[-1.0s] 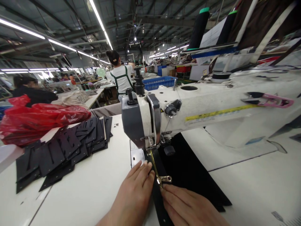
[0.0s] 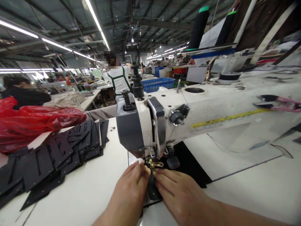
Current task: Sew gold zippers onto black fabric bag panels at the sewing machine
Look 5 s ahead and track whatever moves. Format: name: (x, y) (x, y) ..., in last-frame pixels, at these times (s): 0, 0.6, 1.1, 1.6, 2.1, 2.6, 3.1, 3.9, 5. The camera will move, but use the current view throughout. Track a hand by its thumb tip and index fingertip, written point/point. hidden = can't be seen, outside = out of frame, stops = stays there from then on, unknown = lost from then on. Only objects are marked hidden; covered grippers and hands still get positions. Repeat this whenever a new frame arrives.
black fabric panel with gold zipper and trim: (181, 164) (171, 172) (174, 165) (180, 167) (178, 156) (179, 156) (181, 155) (179, 152) (179, 150)
left hand: (149, 178)/(156, 173) (140, 204)/(156, 174) (145, 204)/(155, 177) (150, 201)/(159, 193) (148, 184)/(155, 178) (145, 186)/(151, 178) (149, 189)/(155, 183) (147, 177)/(152, 173) (148, 174)/(153, 171)
right hand: (159, 190)/(152, 186) (156, 163)/(158, 163) (159, 168)/(156, 165) (164, 195)/(152, 186) (162, 182)/(150, 177) (165, 180)/(155, 173) (164, 181)/(154, 174) (158, 174)/(151, 173) (156, 168)/(151, 170)

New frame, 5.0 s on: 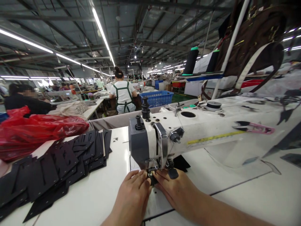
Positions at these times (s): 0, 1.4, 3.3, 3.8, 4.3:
black fabric panel with gold zipper and trim: (179, 163) (179, 163) hidden (187, 191) (191, 196)

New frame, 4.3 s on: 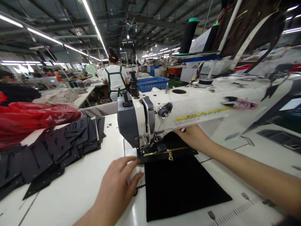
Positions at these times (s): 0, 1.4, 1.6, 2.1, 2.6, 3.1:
black fabric panel with gold zipper and trim: (176, 167) (175, 166) (174, 165) (170, 164) (170, 162) (178, 163)
left hand: (143, 174)/(144, 166) (139, 162)/(144, 160) (138, 160)/(143, 159) (137, 159)/(143, 158) (137, 160)/(143, 159) (128, 167)/(138, 158)
right hand: (171, 134)/(169, 135) (151, 158)/(145, 158) (150, 157)/(146, 159) (149, 155)/(144, 159) (149, 156)/(145, 159) (157, 157)/(154, 144)

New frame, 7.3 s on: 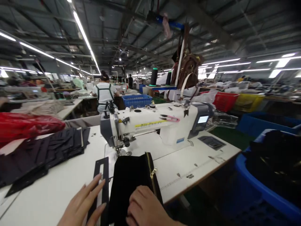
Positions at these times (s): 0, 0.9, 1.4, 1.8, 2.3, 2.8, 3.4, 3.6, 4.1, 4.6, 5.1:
black fabric panel with gold zipper: (134, 183) (134, 198) (158, 207) (162, 181) (152, 194) (151, 182) (149, 185) (148, 185) (146, 186) (147, 185) (143, 181)
left hand: (99, 206)/(105, 185) (148, 170)/(148, 172) (149, 188)/(147, 188) (126, 179)/(131, 179) (135, 213)/(128, 179) (137, 208)/(130, 168) (138, 209)/(130, 164) (138, 209)/(130, 166) (136, 211)/(128, 166) (136, 210)/(129, 173) outside/(113, 186)
right hand: (127, 216)/(131, 215) (161, 192)/(157, 197) (172, 187)/(175, 189) unknown

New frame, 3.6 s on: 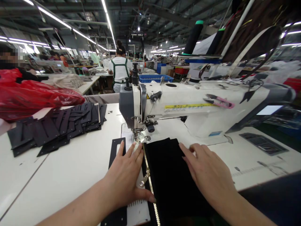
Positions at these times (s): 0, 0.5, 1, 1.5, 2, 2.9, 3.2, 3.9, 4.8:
black fabric panel with gold zipper: (171, 179) (169, 179) (169, 178) (166, 174) (163, 169) (163, 165) (162, 163) (163, 160) (163, 158)
black slotted zipper trim strip: (116, 173) (116, 173) (116, 173) (116, 176) (124, 185) (136, 174) (132, 170) (132, 166) (140, 165)
left hand: (159, 204)/(148, 151) (156, 205)/(145, 151) (156, 204)/(147, 159) (124, 224)/(131, 175) (112, 208)/(122, 185) (129, 160)/(137, 155) (129, 162)/(136, 154) unknown
right hand: (182, 157)/(175, 145) (171, 182)/(170, 154) (158, 172)/(149, 157) (156, 174)/(141, 174) (148, 159)/(141, 147) (146, 164)/(137, 149) (143, 167)/(134, 148) (143, 167)/(139, 145) (149, 162)/(137, 147)

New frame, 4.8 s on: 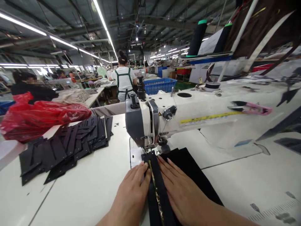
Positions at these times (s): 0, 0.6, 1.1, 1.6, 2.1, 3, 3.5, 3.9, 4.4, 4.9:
black fabric panel with gold zipper: (186, 183) (181, 169) (182, 167) (181, 167) (181, 168) (188, 188) (185, 179) (180, 167) (177, 161) (172, 160)
black slotted zipper trim strip: (156, 190) (156, 179) (157, 178) (157, 179) (156, 179) (159, 192) (158, 185) (155, 173) (153, 163) (151, 163)
left hand: (145, 182)/(154, 172) (147, 173)/(154, 162) (146, 171)/(154, 162) (150, 172)/(154, 161) (149, 167)/(154, 161) (149, 185)/(156, 179) (147, 176)/(155, 173) (147, 169)/(153, 164) (145, 164)/(152, 161) (140, 180)/(151, 162)
right hand: (167, 188)/(150, 169) (166, 178)/(150, 159) (166, 178)/(150, 161) (167, 177)/(150, 160) (165, 175)/(151, 159) outside/(161, 221) unknown

